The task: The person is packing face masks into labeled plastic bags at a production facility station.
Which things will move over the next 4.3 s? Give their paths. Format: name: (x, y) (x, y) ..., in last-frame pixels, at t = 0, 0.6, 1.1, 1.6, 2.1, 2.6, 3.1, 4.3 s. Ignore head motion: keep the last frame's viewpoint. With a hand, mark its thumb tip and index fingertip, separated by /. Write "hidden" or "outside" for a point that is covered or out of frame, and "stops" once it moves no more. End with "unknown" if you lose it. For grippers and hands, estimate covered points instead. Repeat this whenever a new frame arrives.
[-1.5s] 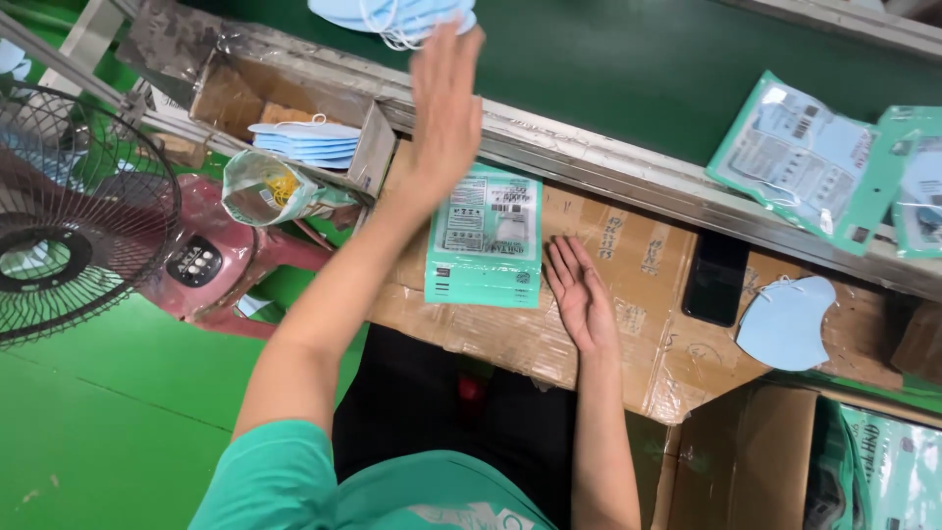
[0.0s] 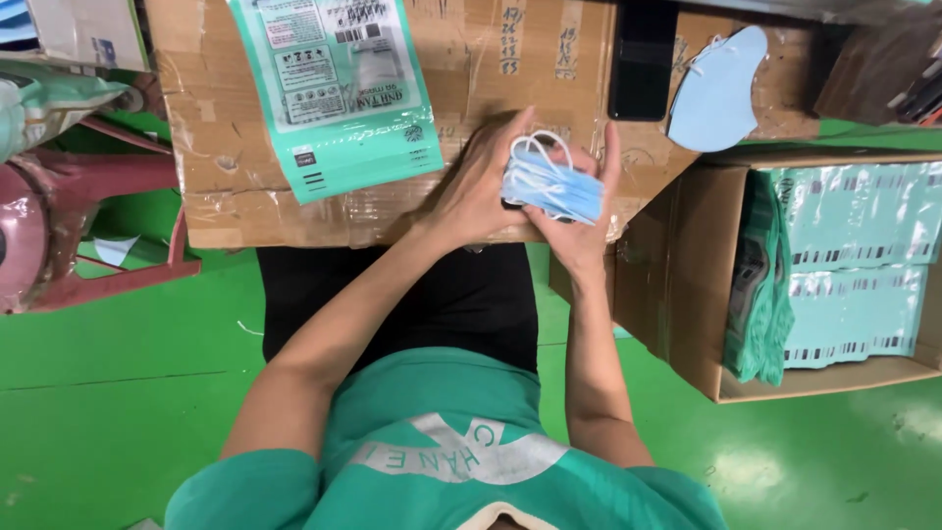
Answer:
stack of blue face masks: (553, 187) (559, 148) (397, 159) (430, 161) (428, 124) (444, 137) (462, 200) hidden
teal labeled plastic bag: (339, 77) (339, 77) (323, 66) (397, 42) (354, 52) (437, 124) (458, 195) (490, 241)
left hand: (533, 212)/(521, 107) (360, 155)/(372, 129) (360, 132)/(357, 125) (405, 176)/(391, 165) (408, 146)/(402, 128) (482, 257)/(488, 235) (396, 187)/(392, 176) (454, 227)/(451, 225)
right hand: (526, 200)/(610, 132) (594, 150)/(601, 120) (434, 138)/(446, 104) (471, 140)/(482, 126) (476, 164)/(471, 142) (489, 170)/(501, 154) (537, 177)/(561, 148) (478, 239)/(493, 221)

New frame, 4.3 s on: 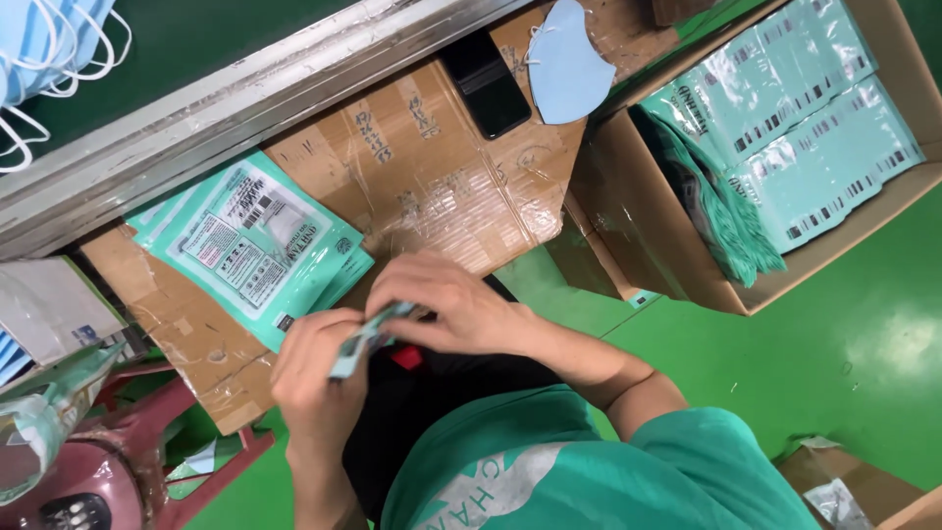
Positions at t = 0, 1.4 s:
teal labeled plastic bag: (374, 334) outside
left hand: (364, 325)/(354, 329) (438, 198)/(443, 163)
right hand: (386, 323)/(384, 306) (576, 181)/(564, 151)

